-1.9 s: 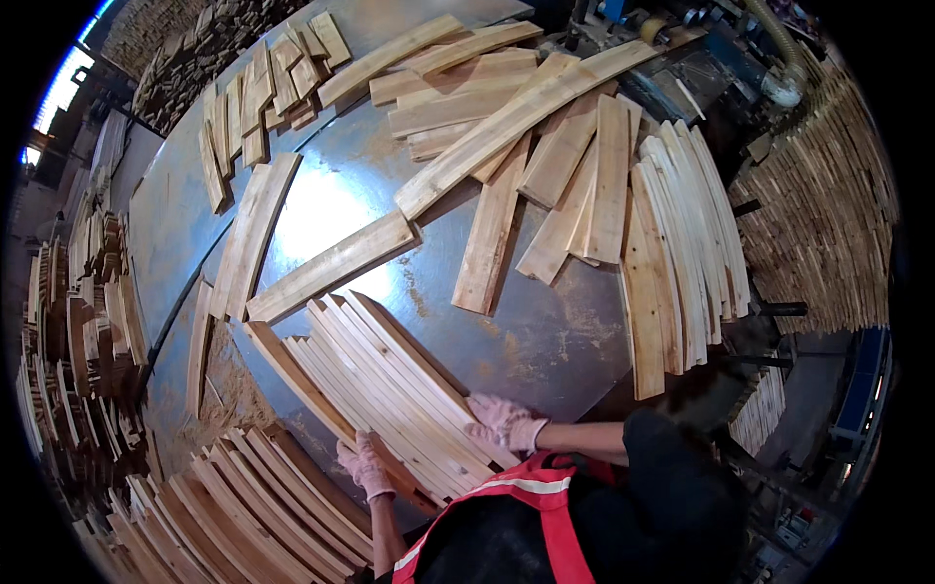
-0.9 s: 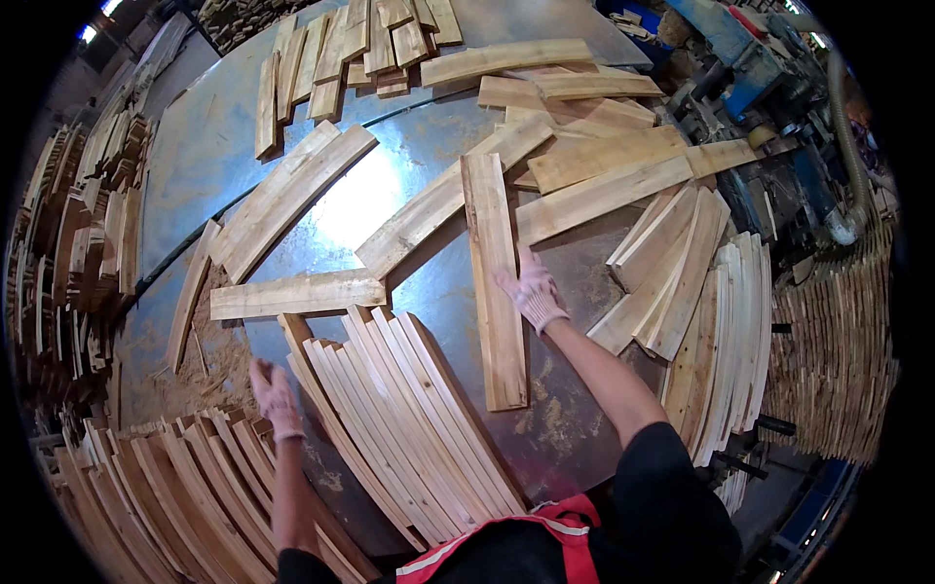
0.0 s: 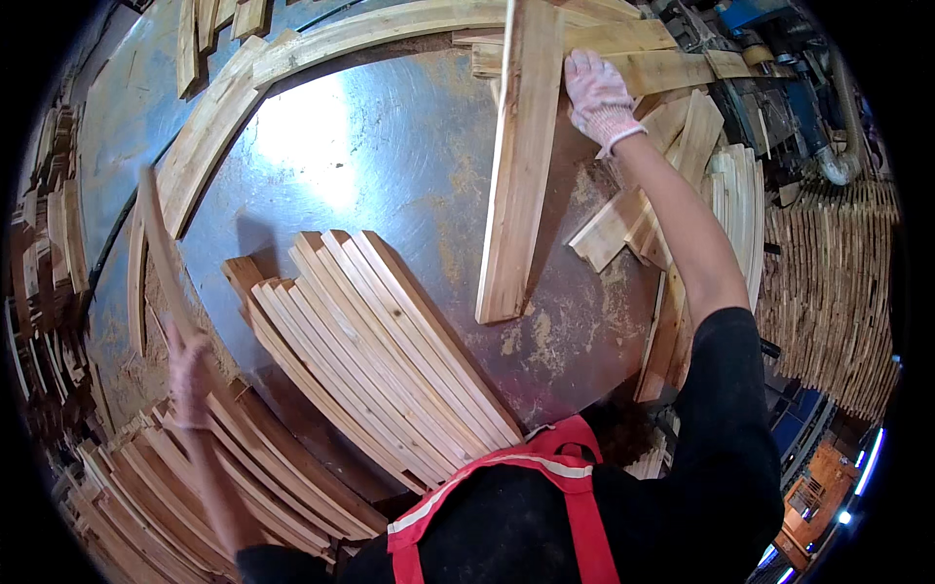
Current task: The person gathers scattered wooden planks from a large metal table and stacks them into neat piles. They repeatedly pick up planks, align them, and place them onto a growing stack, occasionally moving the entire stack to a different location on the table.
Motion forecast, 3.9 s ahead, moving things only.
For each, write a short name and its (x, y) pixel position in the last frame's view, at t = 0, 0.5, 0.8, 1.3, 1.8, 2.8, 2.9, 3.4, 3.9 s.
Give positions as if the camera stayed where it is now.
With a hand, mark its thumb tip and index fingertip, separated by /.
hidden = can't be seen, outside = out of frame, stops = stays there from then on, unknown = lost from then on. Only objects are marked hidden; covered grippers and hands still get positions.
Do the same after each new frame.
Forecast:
reddish-grained wooden plank: (522, 158) (522, 158) (435, 211) (408, 236) (350, 258) (277, 399) (308, 389) hidden hidden
pale wooden plank: (178, 307) (310, 408) hidden hidden hidden hidden hidden hidden hidden
yellowish wooden plank: (614, 76) (553, 94) (497, 101) (497, 101) (497, 101) (497, 101) (497, 101) (420, 164) (421, 128)
pair of wooden planks: hidden hidden (700, 86) (700, 86) (594, 117) (503, 224) (493, 275) (440, 201) (471, 309)
left hand: (200, 340)/(189, 318) (334, 346)/(277, 321) (452, 216)/(394, 202) (435, 236)/(424, 229) (287, 262)/(367, 223) (283, 408)/(281, 398) (302, 397)/(310, 396) (289, 228)/(267, 181) (259, 185)/(257, 166)
right hand: (578, 87)/(568, 60) (510, 85)/(499, 67) (542, 220)/(537, 198) (451, 304)/(449, 273) (469, 203)/(466, 189) (491, 279)/(530, 216) (476, 327)/(510, 260) (449, 301)/(469, 231) (470, 386)/(474, 335)

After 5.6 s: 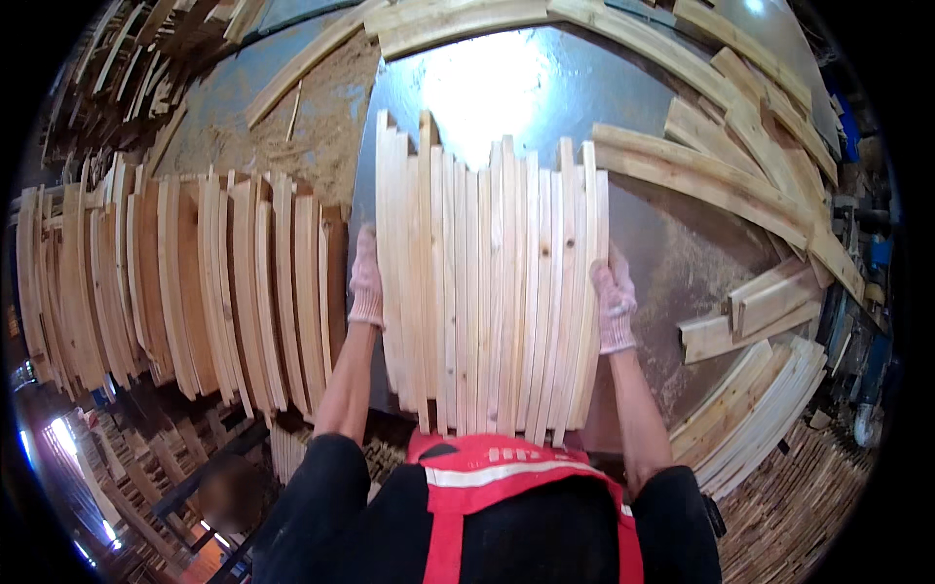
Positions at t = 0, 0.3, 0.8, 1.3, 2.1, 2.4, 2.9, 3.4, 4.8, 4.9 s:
large bundle of wooden planks: (492, 292) (490, 285) (483, 127) (477, 405) (510, 299) (512, 292) (514, 294) (496, 302) (542, 341) (542, 341)
small bunch of cracked planks: hidden hidden hidden hidden hidden hidden hidden hidden (441, 305) (460, 311)
left hand: (380, 237)/(390, 222) (373, 242)/(400, 237) (197, 243)/(237, 175) (321, 338)/(350, 308) (394, 282)/(407, 264) (396, 280)/(408, 271) (478, 173)/(475, 139) (480, 173)/(483, 151) (356, 362)/(356, 370) (348, 357)/(347, 365)
right hand: (599, 265)/(608, 245) (597, 264)/(596, 251) (689, 375)/(740, 241) (598, 430)/(635, 369) (611, 344)/(618, 326) (610, 340)/(615, 325) (633, 317)/(634, 304) (538, 341)/(578, 294) (427, 315)/(431, 283) (456, 331)/(447, 293)

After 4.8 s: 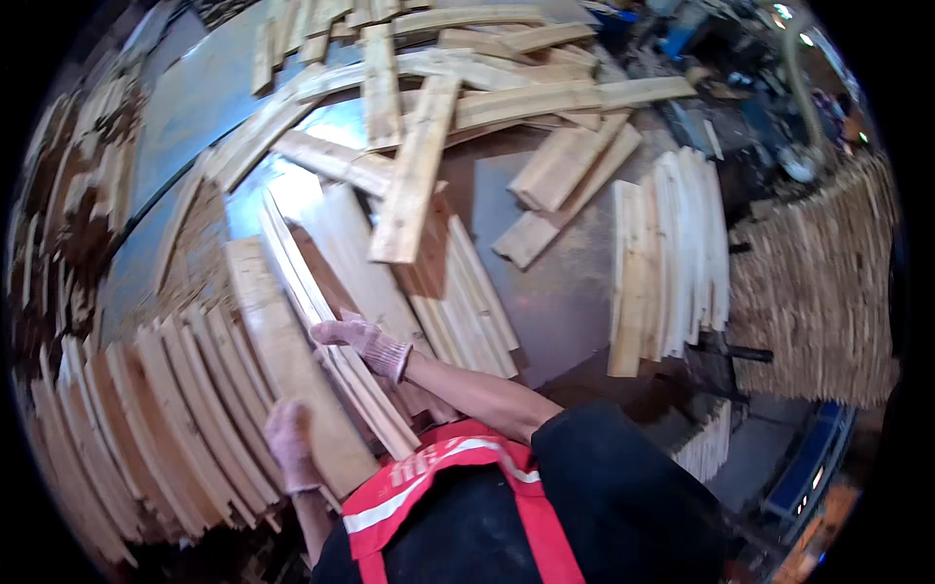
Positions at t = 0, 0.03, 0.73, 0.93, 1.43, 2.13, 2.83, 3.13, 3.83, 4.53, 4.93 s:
large bundle of wooden planks: (409, 299) (409, 299) (392, 303) (391, 308) (393, 311) (376, 328) (377, 326) (378, 325) (377, 328) (378, 324) (386, 317)
small bunch of cracked planks: (333, 324) (343, 313) (617, 263) (597, 260) (616, 287) (624, 279) (608, 282) (603, 287) (607, 252) (631, 257) (631, 257)
wide tan wooden plank: (292, 365) (286, 363) (316, 338) (315, 339) hidden hidden hidden hidden hidden hidden hidden
left hand: (294, 401)/(298, 409) (287, 401)/(291, 410) (323, 371)/(320, 365) (329, 370)/(325, 361) (321, 368)/(312, 364) (318, 371)/(317, 366) (315, 364)/(313, 359) (315, 364)/(307, 363) (301, 359)/(306, 360) (303, 352)/(302, 350) (287, 360)/(302, 339)
right hand: (320, 329)/(322, 318) (341, 322)/(332, 313) (633, 259)/(586, 236) (605, 270)/(579, 260) (617, 302)/(617, 308) (647, 302)/(662, 276) (610, 291)/(625, 281) (603, 296)/(617, 286) (608, 232)/(613, 242) (592, 256)/(593, 242) (437, 254)/(444, 239)

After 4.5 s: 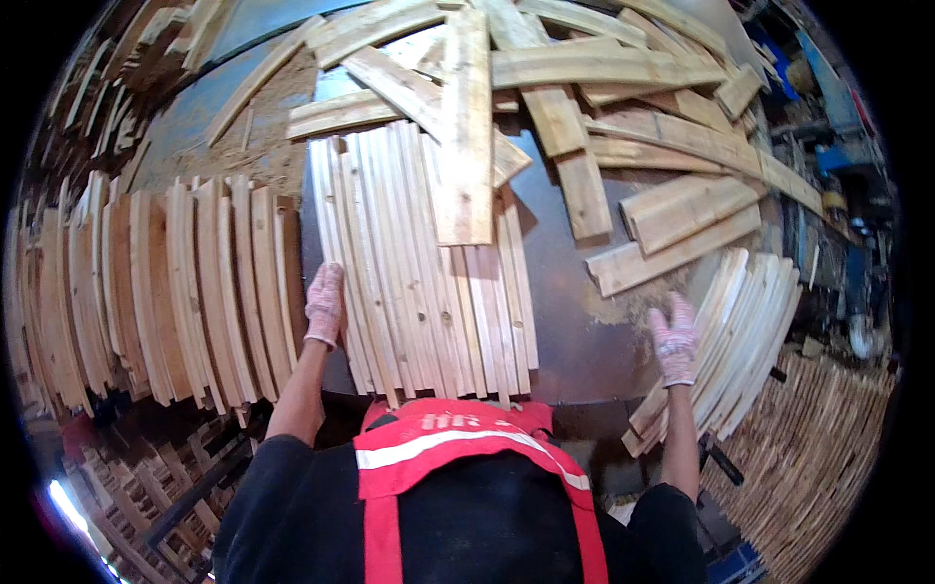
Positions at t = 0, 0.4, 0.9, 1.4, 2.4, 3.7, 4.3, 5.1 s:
large bundle of wooden planks: (424, 270) (427, 264) (414, 307) (400, 317) (417, 490) hidden hidden hidden
small bundle of wooden planks: hidden hidden hidden hidden hidden hidden (282, 136) (371, 190)
smooth light wooden plank: hidden hidden hidden hidden hidden hidden (401, 67) (497, 90)
left hand: (336, 266)/(335, 260) (315, 271)/(339, 252) (331, 297)/(351, 282) (331, 339)/(340, 313) (461, 516)/(457, 505) (327, 496)/(316, 490) (337, 216)/(291, 210) (454, 242)/(401, 237)
right hand: (658, 314)/(667, 301) (517, 233)/(529, 217) (500, 254)/(479, 255) (460, 254)/(461, 244) (367, 470)/(374, 464) (443, 359)/(451, 338) (439, 110)/(452, 70) (531, 199)/(564, 179)

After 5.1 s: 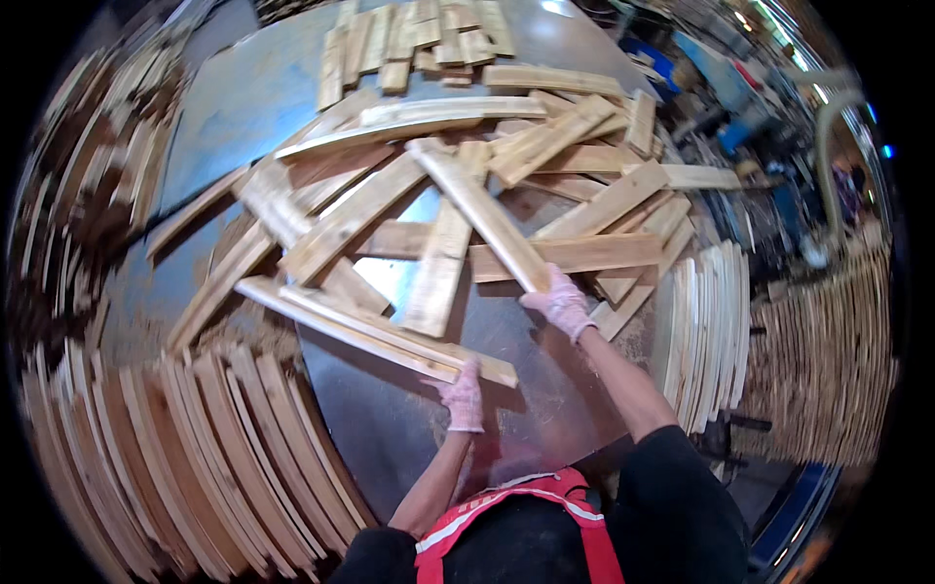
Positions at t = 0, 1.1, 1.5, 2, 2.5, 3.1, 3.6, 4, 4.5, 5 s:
small bundle of wooden planks: (380, 333) (374, 343) (369, 376) (426, 373) (417, 384) (431, 380) (431, 380) (431, 380) (427, 392) (429, 419)
pale knotty wooden plank: (446, 245) (446, 245) (454, 227) (458, 240) (455, 335) (458, 357) hidden hidden hidden hidden
brown wooden plank: (570, 257) (570, 257) (570, 257) (570, 257) (570, 257) (591, 349) (558, 368) (472, 370) (391, 423) (416, 455)
smooth light wooden plank: (482, 216) (576, 202) (576, 202) (576, 202) (576, 202) (563, 293) (516, 307) (384, 294) (395, 372) hidden
whitish wooden plank: hidden (578, 248) (578, 248) (578, 248) (578, 248) (554, 274) (532, 286) (510, 299) (498, 360) (473, 405)
left hand: (465, 357)/(412, 367) (402, 353)/(345, 359) (393, 390)/(327, 392) (453, 410)/(402, 398) (450, 419)/(404, 412) (555, 353)/(542, 345) (530, 370)/(513, 362) (449, 358)/(411, 336) (397, 437)/(370, 421) (405, 457)/(376, 441)
right hand: (522, 298)/(539, 270) (461, 297)/(487, 264) (443, 291)/(483, 255) (473, 317)/(498, 278) (476, 421)/(485, 376) (584, 303)/(600, 289) (542, 348)/(528, 344) (571, 343)/(562, 334) (479, 382)/(493, 345) (477, 414)/(475, 400)

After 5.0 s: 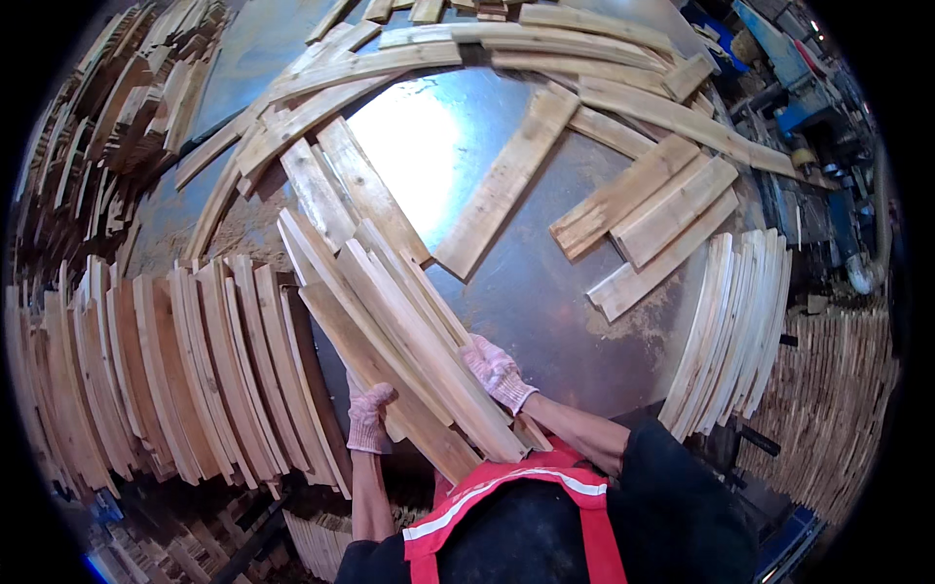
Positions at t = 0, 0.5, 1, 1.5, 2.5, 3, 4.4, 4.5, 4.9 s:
small bundle of wooden planks: (416, 350) (464, 303) (423, 296) (451, 303) (497, 287) (482, 298) (518, 279) (518, 279) (507, 292)
brown wooden plank: (387, 383) (446, 312) hidden hidden hidden hidden hidden hidden hidden
light grained wooden plank: (508, 178) (508, 178) (475, 154) (499, 293) (575, 280) hidden hidden hidden hidden
long pale wooden plank: (665, 114) (665, 114) (665, 114) (665, 114) (510, 122) (556, 260) (564, 274) stops
tan wooden plank: hidden (421, 125) (421, 125) (421, 125) (424, 157) (458, 287) hidden hidden hidden
whitish wooden plank: hidden (397, 115) (397, 115) (397, 115) (397, 115) (397, 115) (379, 163) (393, 189) (476, 292)
pinkish knotty wooden plank: hidden hidden (677, 197) (677, 197) (677, 197) (677, 197) (699, 231) (689, 236) (600, 276)
left hand: (383, 384)/(361, 364) (463, 361)/(424, 328) (398, 301)/(367, 289) (433, 291)/(391, 274) (450, 229)/(408, 203) (441, 370)/(439, 346) (358, 227)/(334, 212) (366, 286)/(338, 255) (438, 386)/(434, 363)
right hand: (463, 354)/(466, 340) (506, 353)/(529, 319) (451, 216)/(485, 177) (504, 315)/(504, 300) (565, 204)/(583, 168) (561, 367)/(574, 344) (699, 284)/(665, 271) (682, 294)/(657, 287) (587, 370)/(601, 332)

